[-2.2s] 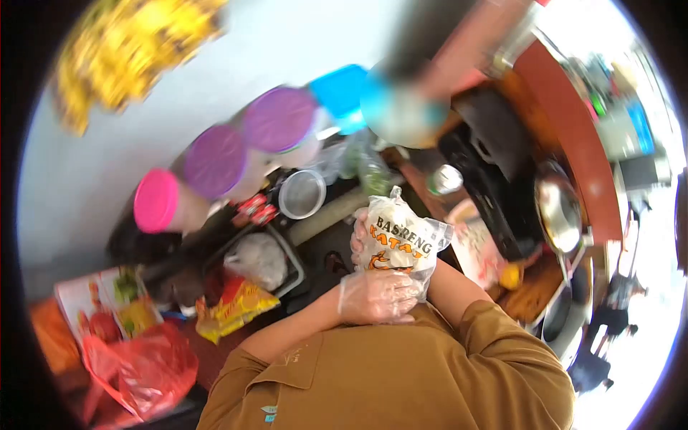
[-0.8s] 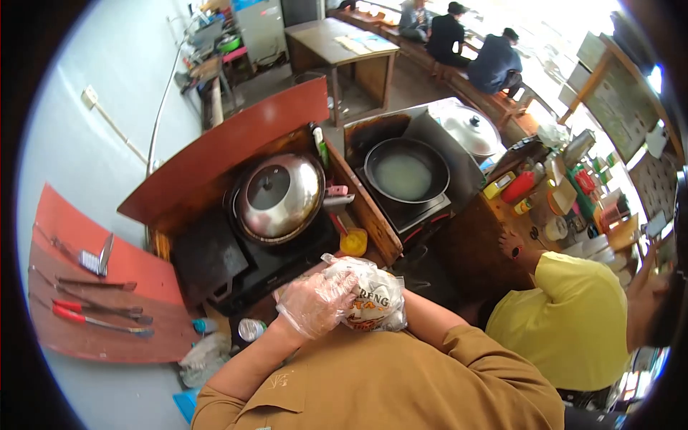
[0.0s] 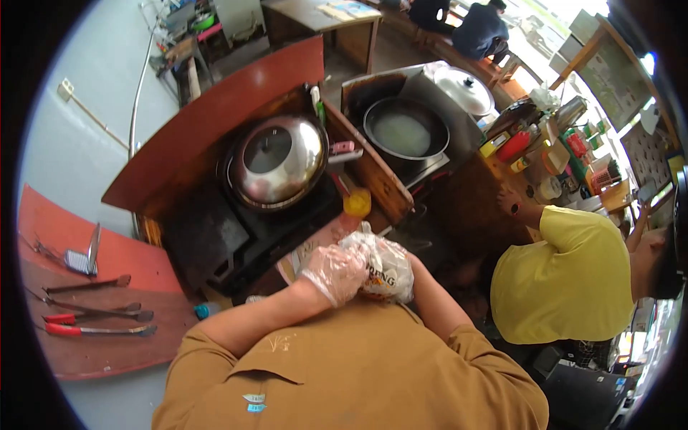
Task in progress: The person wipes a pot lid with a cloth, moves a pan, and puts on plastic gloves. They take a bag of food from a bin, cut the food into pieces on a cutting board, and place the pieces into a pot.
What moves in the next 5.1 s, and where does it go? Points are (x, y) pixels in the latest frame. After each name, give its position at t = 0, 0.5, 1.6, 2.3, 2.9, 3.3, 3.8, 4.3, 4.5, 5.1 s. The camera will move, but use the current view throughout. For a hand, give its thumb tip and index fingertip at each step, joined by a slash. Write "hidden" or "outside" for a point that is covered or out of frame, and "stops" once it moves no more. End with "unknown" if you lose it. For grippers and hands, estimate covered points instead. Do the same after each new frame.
clear printed plastic bag of basreng: (380, 269) (404, 268) (432, 266) (422, 256) (415, 262) (412, 267) (411, 270) (420, 275) stops
left hand: (363, 269)/(360, 255) (398, 273)/(401, 259) (323, 235)/(314, 228) (401, 255)/(400, 246) (395, 260)/(403, 253) (391, 269)/(402, 256) (392, 282)/(410, 270) (413, 281)/(411, 275) (406, 283)/(404, 275) (331, 243)/(322, 240)
right hand: (372, 253)/(358, 245) (389, 250)/(377, 253) (427, 242)/(413, 246) (407, 222)/(394, 238) (400, 231)/(382, 250) (396, 240)/(379, 249) (392, 249)/(377, 258) (396, 239)/(375, 262) (397, 238)/(378, 258) (405, 244)/(390, 262)

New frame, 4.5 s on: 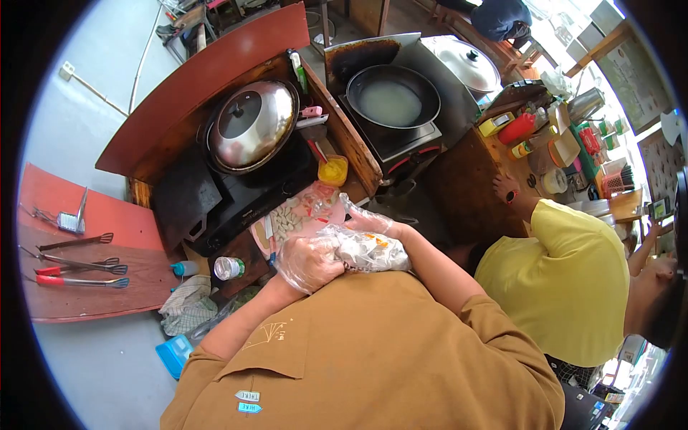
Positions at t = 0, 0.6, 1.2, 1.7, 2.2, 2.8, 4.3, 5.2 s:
clear printed plastic bag of basreng: (368, 249) (378, 250) (372, 248) (335, 240) (311, 247) (302, 247) (338, 238) outside
left hand: (340, 259)/(339, 250) (297, 209)/(290, 205) (293, 215)/(287, 201) (293, 227)/(293, 223) (284, 254)/(283, 241) (275, 255)/(273, 248) (344, 261)/(313, 218) outside
right hand: (351, 209)/(333, 229) (368, 217)/(351, 234) (365, 215)/(345, 233) (334, 202)/(312, 217) (302, 205)/(289, 221) (290, 204)/(279, 219) (315, 215)/(314, 248) (268, 367)/(290, 368)

